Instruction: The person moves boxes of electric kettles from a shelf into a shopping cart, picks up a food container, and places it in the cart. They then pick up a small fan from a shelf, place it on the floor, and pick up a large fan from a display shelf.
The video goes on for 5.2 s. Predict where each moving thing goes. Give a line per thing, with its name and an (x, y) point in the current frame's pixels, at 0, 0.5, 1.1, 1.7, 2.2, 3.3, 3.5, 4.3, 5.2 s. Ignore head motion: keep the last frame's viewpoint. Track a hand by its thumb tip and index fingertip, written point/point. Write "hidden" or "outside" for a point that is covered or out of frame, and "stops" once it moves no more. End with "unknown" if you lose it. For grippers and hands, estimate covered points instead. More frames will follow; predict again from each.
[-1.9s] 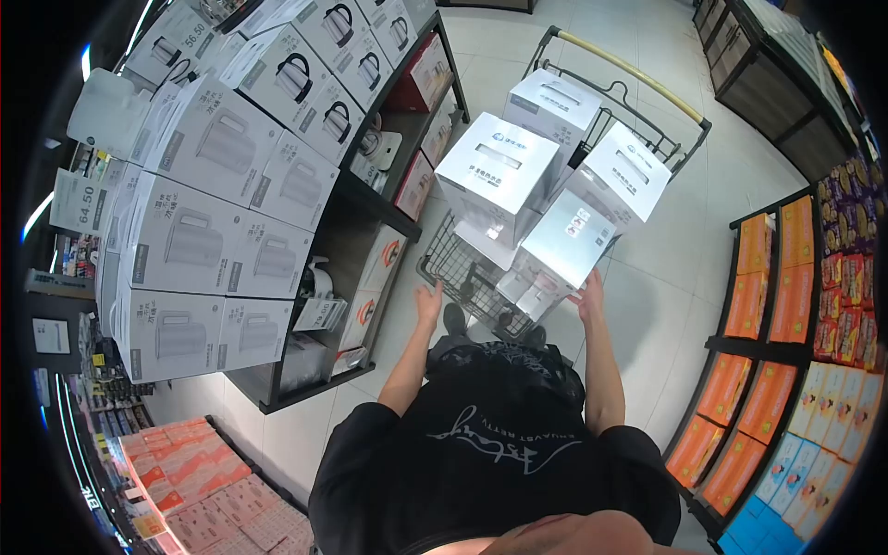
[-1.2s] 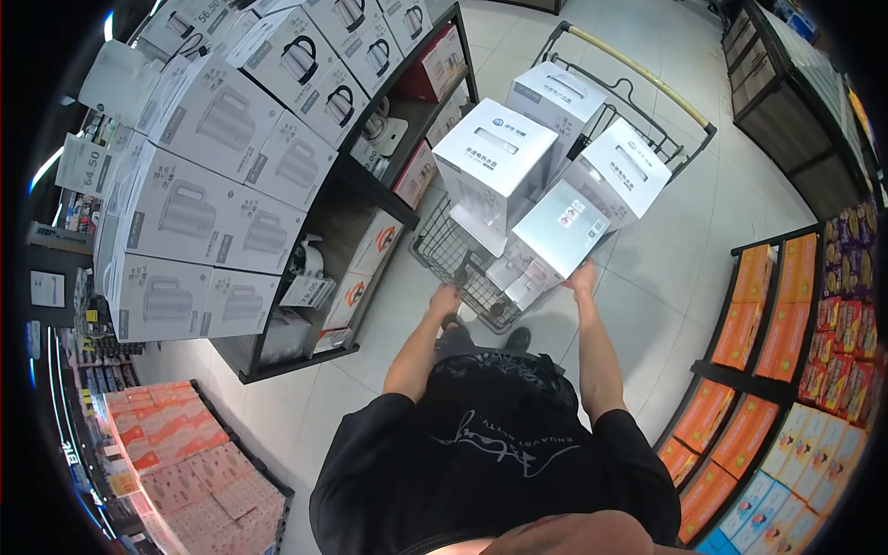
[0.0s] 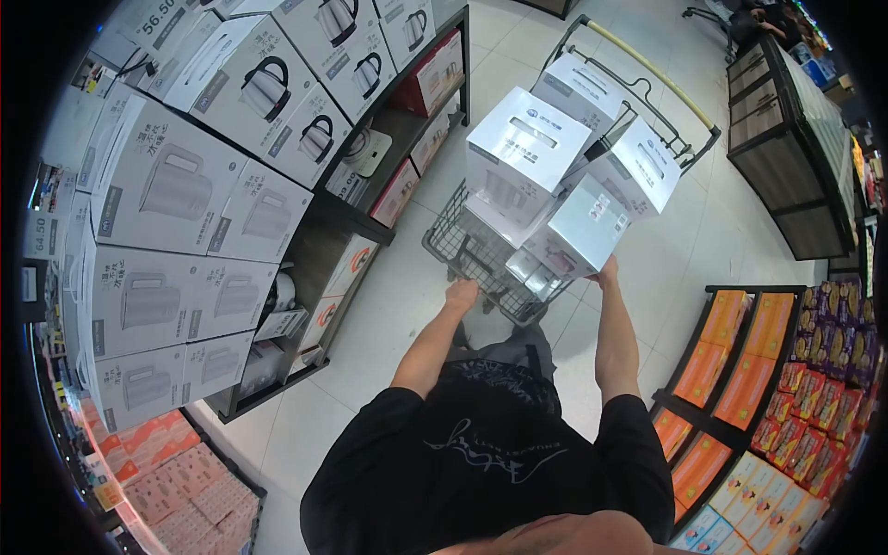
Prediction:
wire shopping cart with yellow handle: (558, 189) (560, 150) (529, 141) (523, 159) (527, 147) (549, 131) stops
white electric kettle box: (247, 80) (247, 80) (247, 80) (247, 80) (247, 80) (217, 53) (218, 53) (221, 59) (241, 66)
left hand: (479, 292)/(474, 290) (491, 252)/(485, 247) (467, 250)/(458, 252) (422, 240)/(418, 247) (362, 175)/(365, 178) (243, 102)/(265, 88) (243, 101)/(268, 86) (228, 97)/(269, 81) (232, 141)/(292, 92)
right hand: (597, 243)/(593, 246) (602, 206)/(606, 205) (570, 190)/(573, 187) (558, 202)/(561, 202) (496, 242)/(499, 243) (217, 60)/(172, 48) (217, 56)/(172, 48) (218, 57)/(178, 48) (248, 62)/(199, 47)

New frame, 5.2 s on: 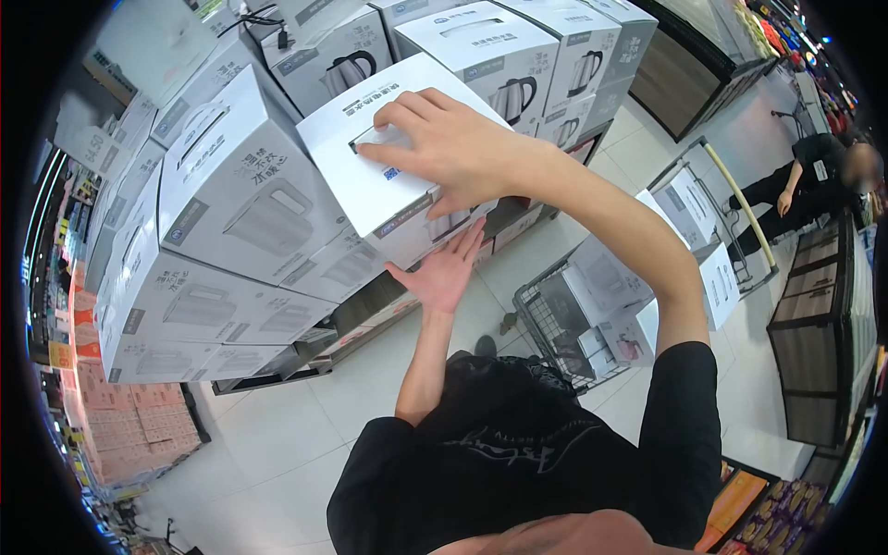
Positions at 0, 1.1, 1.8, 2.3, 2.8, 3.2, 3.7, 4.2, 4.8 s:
white electric kettle box: (409, 164) (618, 226) (732, 215) (743, 198) (736, 198) (730, 195) (732, 190) (742, 190) (744, 190)
left hand: (380, 263)/(457, 216) (547, 251)/(593, 256) (683, 213)/(711, 233) (714, 198)/(732, 213) (721, 199)/(732, 214) (714, 219)/(712, 230) (693, 264)/(689, 252) (670, 279)/(664, 267) (564, 232)/(553, 224)
right hand: (437, 203)/(374, 150) (644, 301)/(660, 223) (754, 223)/(771, 186) (761, 183)/(769, 159) (752, 172)/(759, 151) (745, 167)/(753, 148) (745, 175)/(759, 153) (771, 196)/(788, 184) (645, 255)/(649, 227)

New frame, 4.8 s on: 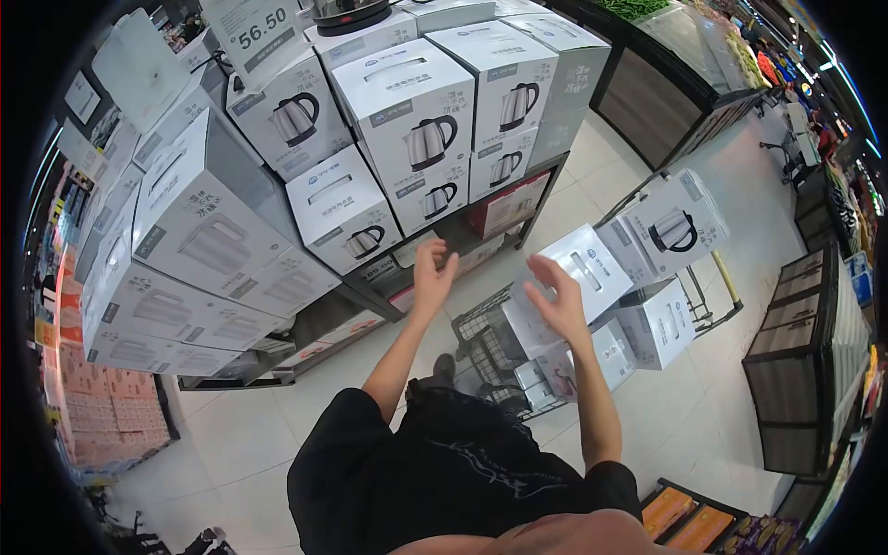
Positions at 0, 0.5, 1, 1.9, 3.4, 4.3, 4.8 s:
white electric kettle box: (413, 114) (409, 114) (405, 113) (402, 194) (649, 262) (649, 263) (647, 255)
left hand: (454, 257)/(443, 249) (411, 172)/(362, 161) (404, 163)/(363, 151) (398, 282)/(375, 265) (592, 267)/(593, 246) stops
right hand: (527, 286)/(537, 257) (441, 144)/(474, 117) (439, 141)/(465, 119) (474, 254)/(498, 225) (617, 332)/(650, 322) (617, 314)/(662, 315) (618, 305)/(661, 309)

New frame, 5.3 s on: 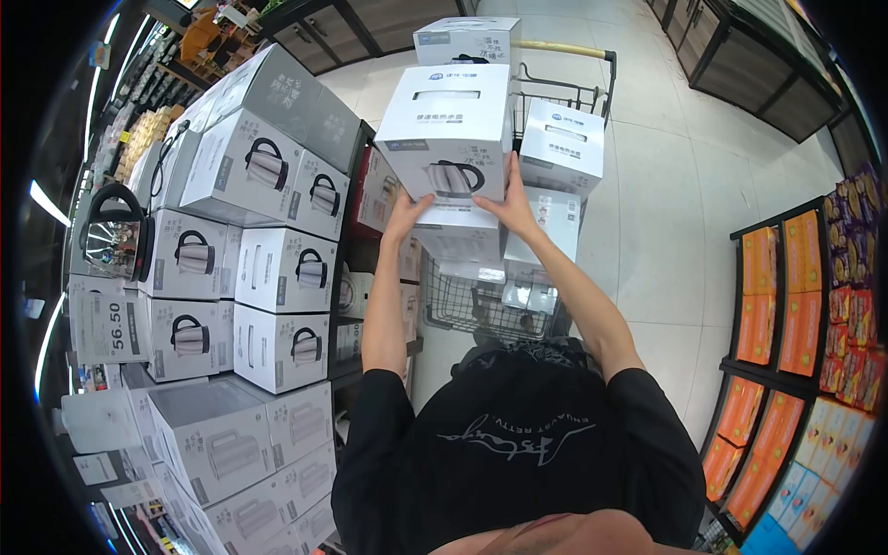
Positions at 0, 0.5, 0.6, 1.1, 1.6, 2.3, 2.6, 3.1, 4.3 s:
white electric kettle box: (241, 166) (241, 166) (241, 166) (241, 166) (241, 166) (236, 173) (232, 175) (232, 222) (229, 249)
left hand: (433, 196)/(419, 177) (408, 232)/(391, 225) (414, 267)/(403, 266) (441, 354)/(438, 358) (344, 278)/(327, 276) (271, 193)/(240, 221) (260, 200)/(236, 223) (261, 258)/(239, 262) (255, 290)/(238, 288)
right hand: (477, 198)/(518, 154) (543, 241)/(553, 207) (547, 249)/(553, 216) (480, 307)/(473, 295) (321, 254)/(315, 232) (254, 145)/(276, 132) (251, 154)/(272, 139) (266, 219)/(278, 181) (261, 260)/(249, 215)

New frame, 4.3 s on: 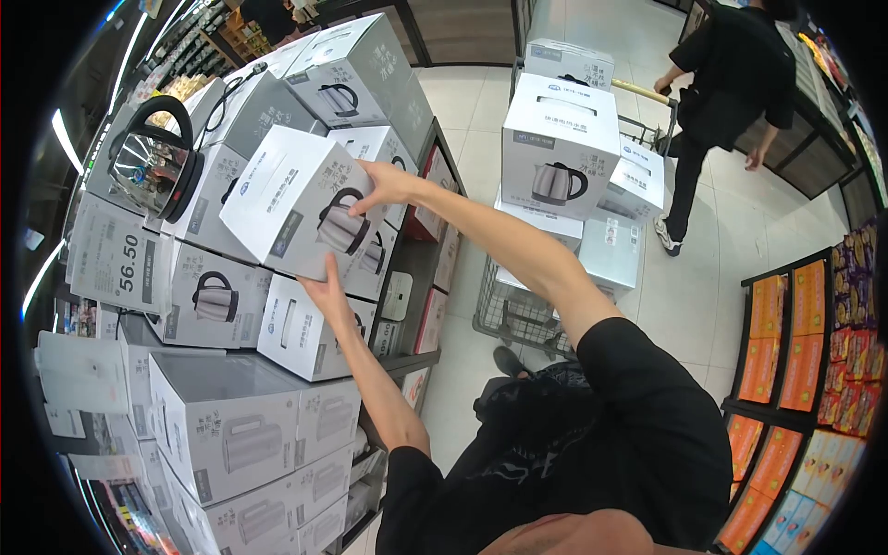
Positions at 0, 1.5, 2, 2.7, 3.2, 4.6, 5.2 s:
white electric kettle box: (302, 203) (699, 286) (688, 145) (662, 121) (654, 119) (647, 128) (650, 128)
left hand: (329, 253)/(302, 250) (660, 352)/(655, 308) (669, 183)/(652, 147) (645, 148)/(625, 129) (641, 177)/(614, 160) (569, 349)/(563, 358) (568, 352)/(555, 367)
right hand: (354, 218)/(340, 169) (688, 356)/(689, 333) (700, 195)/(701, 179) (673, 162)/(677, 145) (665, 156)/(678, 136) (654, 185)/(661, 160) (673, 194)/(679, 170)

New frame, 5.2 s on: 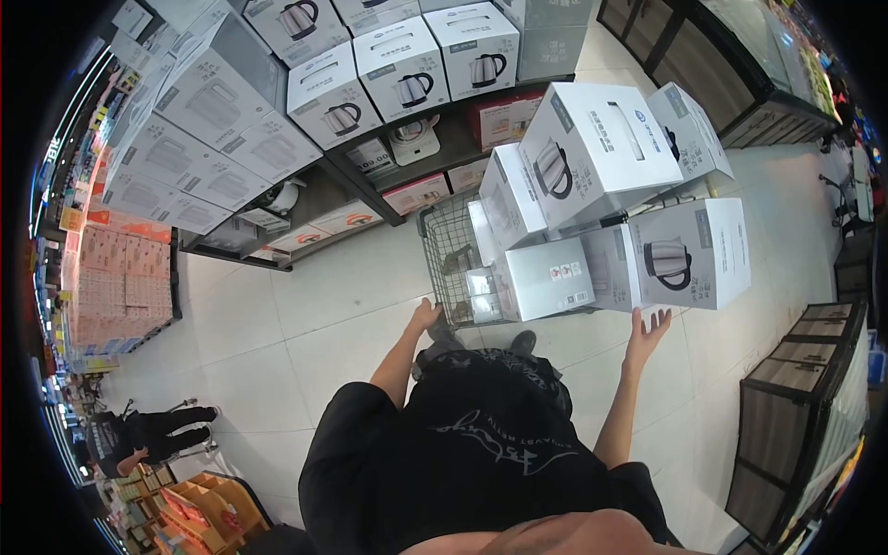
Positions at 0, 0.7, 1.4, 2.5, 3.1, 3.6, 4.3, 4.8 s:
wire shopping cart with yellow handle: (555, 243) (554, 244) (566, 249) (575, 242) (584, 252) (587, 254) (599, 261) (614, 263)
left hand: (443, 305)/(426, 304) (458, 309)/(442, 305) (458, 308)/(430, 307) (457, 286)/(443, 276) (458, 265)/(446, 248) (467, 246)/(458, 231) (489, 211)/(485, 210) (513, 196)/(512, 187)
right hand: (637, 311)/(668, 310) (704, 311)/(709, 312) (725, 273)/(731, 272) (732, 288)/(733, 283) (725, 308)/(727, 304) (720, 328)/(722, 326) (702, 341)/(710, 345) (688, 362)/(694, 370)

